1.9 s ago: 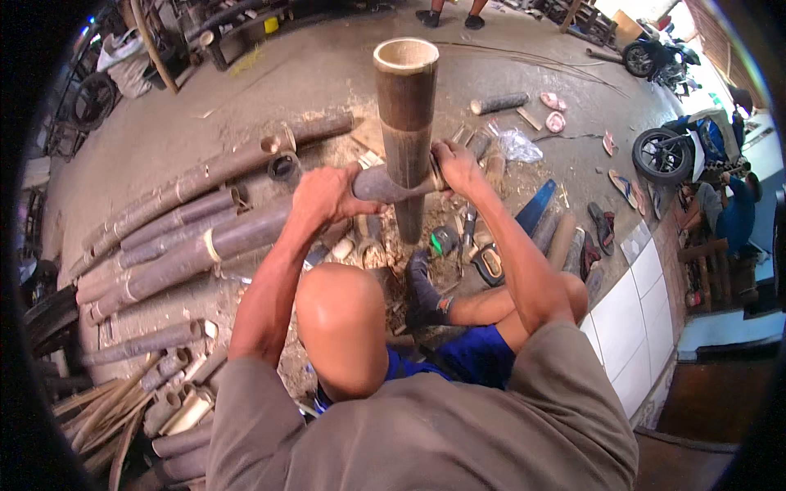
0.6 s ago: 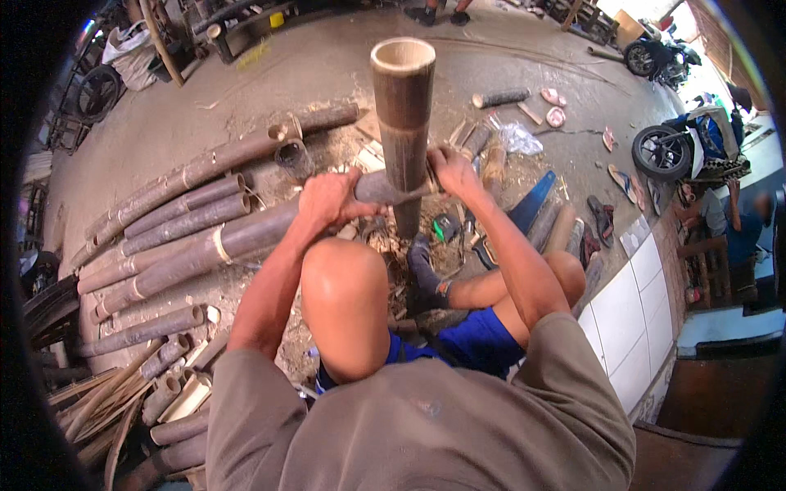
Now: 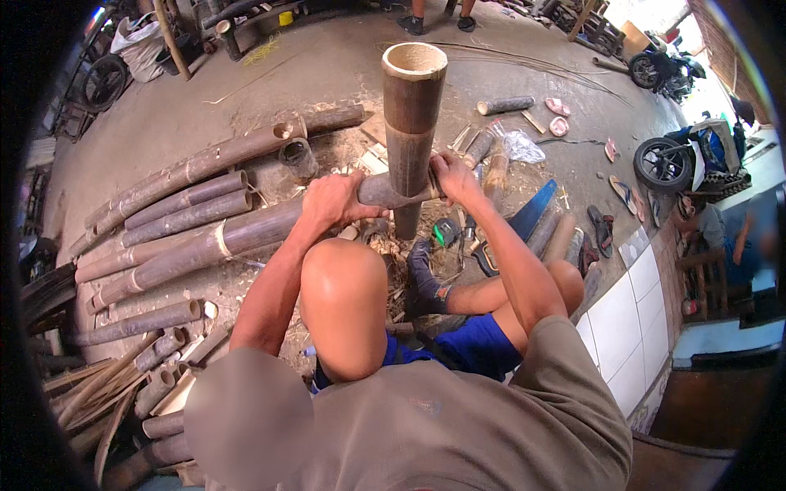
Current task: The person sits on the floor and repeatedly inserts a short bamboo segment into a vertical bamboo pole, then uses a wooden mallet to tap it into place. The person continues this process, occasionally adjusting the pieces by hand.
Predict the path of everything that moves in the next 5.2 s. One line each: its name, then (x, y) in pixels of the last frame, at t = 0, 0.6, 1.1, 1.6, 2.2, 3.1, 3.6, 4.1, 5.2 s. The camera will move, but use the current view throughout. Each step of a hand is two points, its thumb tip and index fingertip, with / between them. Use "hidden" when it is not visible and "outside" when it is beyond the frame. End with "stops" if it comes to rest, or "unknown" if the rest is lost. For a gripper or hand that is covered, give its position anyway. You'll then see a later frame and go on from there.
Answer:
long bamboo pole with a hole near one end: (246, 231) (247, 232) (250, 230) (225, 209) (240, 236) (243, 263) (246, 262) (250, 260) (230, 277)
shorter brown bamboo tube: (409, 157) (413, 157) (409, 154) (394, 145) (402, 188) (399, 207) (377, 231) (374, 242) (377, 236)
left hand: (384, 214)/(355, 185) (386, 219)/(356, 190) (373, 219)/(355, 183) (340, 192)/(329, 149) (346, 226)/(338, 189) (337, 269)/(333, 226) (332, 263)/(330, 229) (332, 261)/(326, 230) (274, 328)/(272, 315)
right hand: (435, 154)/(435, 162) (435, 158)/(434, 161) (435, 158)/(433, 164) (410, 262)/(438, 227) (449, 236)/(451, 234) (461, 34)/(429, 46) (416, 173)/(417, 177) (388, 292)/(398, 286) (384, 320)/(390, 302)

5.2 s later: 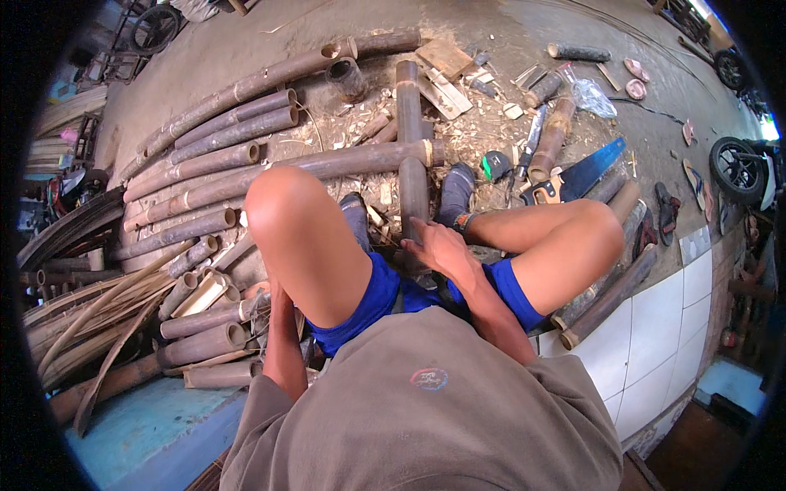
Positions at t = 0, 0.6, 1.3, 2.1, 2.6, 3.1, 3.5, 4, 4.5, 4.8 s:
long bamboo pole with a hole near one end: (260, 176) (260, 176) (260, 176) (260, 176) (260, 176) (260, 176) (283, 174) (262, 150) (220, 167) (218, 170)
shorter brown bamboo tube: (411, 153) (408, 154) (406, 151) (409, 149) (410, 150) (409, 148) (413, 152) (403, 149) (357, 105) (362, 108)
left hand: (290, 236)/(292, 224) (315, 299)/(296, 279) (329, 296)/(320, 295) (325, 259)/(308, 248) (267, 254)/(264, 239) (324, 189)/(311, 169) (369, 180)/(372, 144) (351, 146)/(347, 110) (322, 145)/(326, 105) (320, 144)/(324, 121)
right hand: (406, 244)/(418, 227) (394, 255)/(402, 241) (397, 255)/(400, 239) (398, 257)/(398, 239) (394, 255)/(398, 240) (395, 248)/(402, 228) (412, 232)/(433, 208) (416, 174)/(436, 148) (401, 91)/(414, 90) (407, 93)/(415, 101)

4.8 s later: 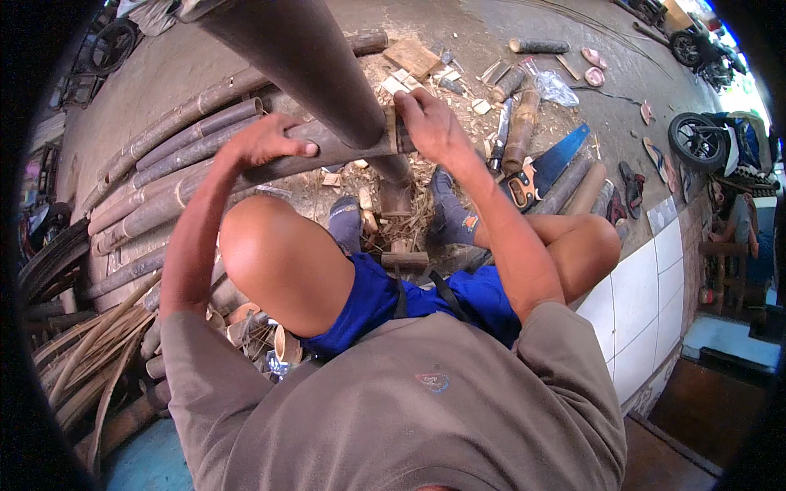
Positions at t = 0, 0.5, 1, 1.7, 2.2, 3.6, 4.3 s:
long bamboo pole with a hole near one end: (200, 184) (194, 187) (192, 190) (176, 190) (183, 189) (186, 195) (203, 198)
shorter brown bamboo tube: (350, 110) (354, 107) (350, 116) (323, 115) (333, 118) (314, 127) (325, 130)
left hand: (309, 150)/(305, 127) (318, 165)/(310, 115) (314, 177)/(308, 127) (303, 179)/(299, 126) (313, 181)/(307, 131) (314, 193)/(308, 147) (327, 198)/(320, 152)
right hand: (400, 94)/(402, 102) (397, 91)/(400, 95) (395, 106)/(400, 117) (380, 105)/(387, 113) (389, 116)/(392, 119) (385, 133)/(389, 126) (397, 137)/(401, 140)

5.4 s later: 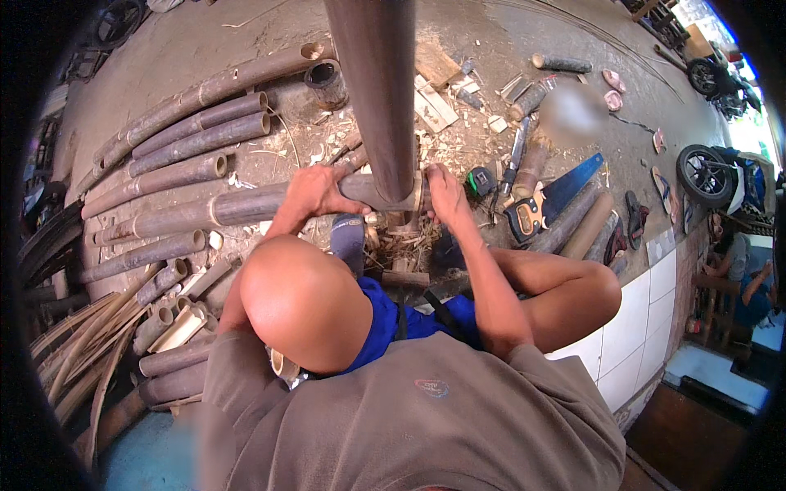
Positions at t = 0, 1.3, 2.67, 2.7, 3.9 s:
long bamboo pole with a hole near one end: (239, 206) (256, 211) (264, 191) (265, 190) (257, 192)
shorter brown bamboo tube: (388, 153) (409, 103) (482, 96) (481, 94) (474, 94)
left hand: (364, 216)/(348, 180) (380, 220)/(357, 201) (376, 206)/(363, 175) (375, 206)/(362, 175) (366, 203)/(354, 171)
right hand: (432, 169)/(427, 175) (412, 175)/(431, 157) (480, 111)/(499, 113) (478, 113)/(495, 115) (422, 288)/(422, 267)

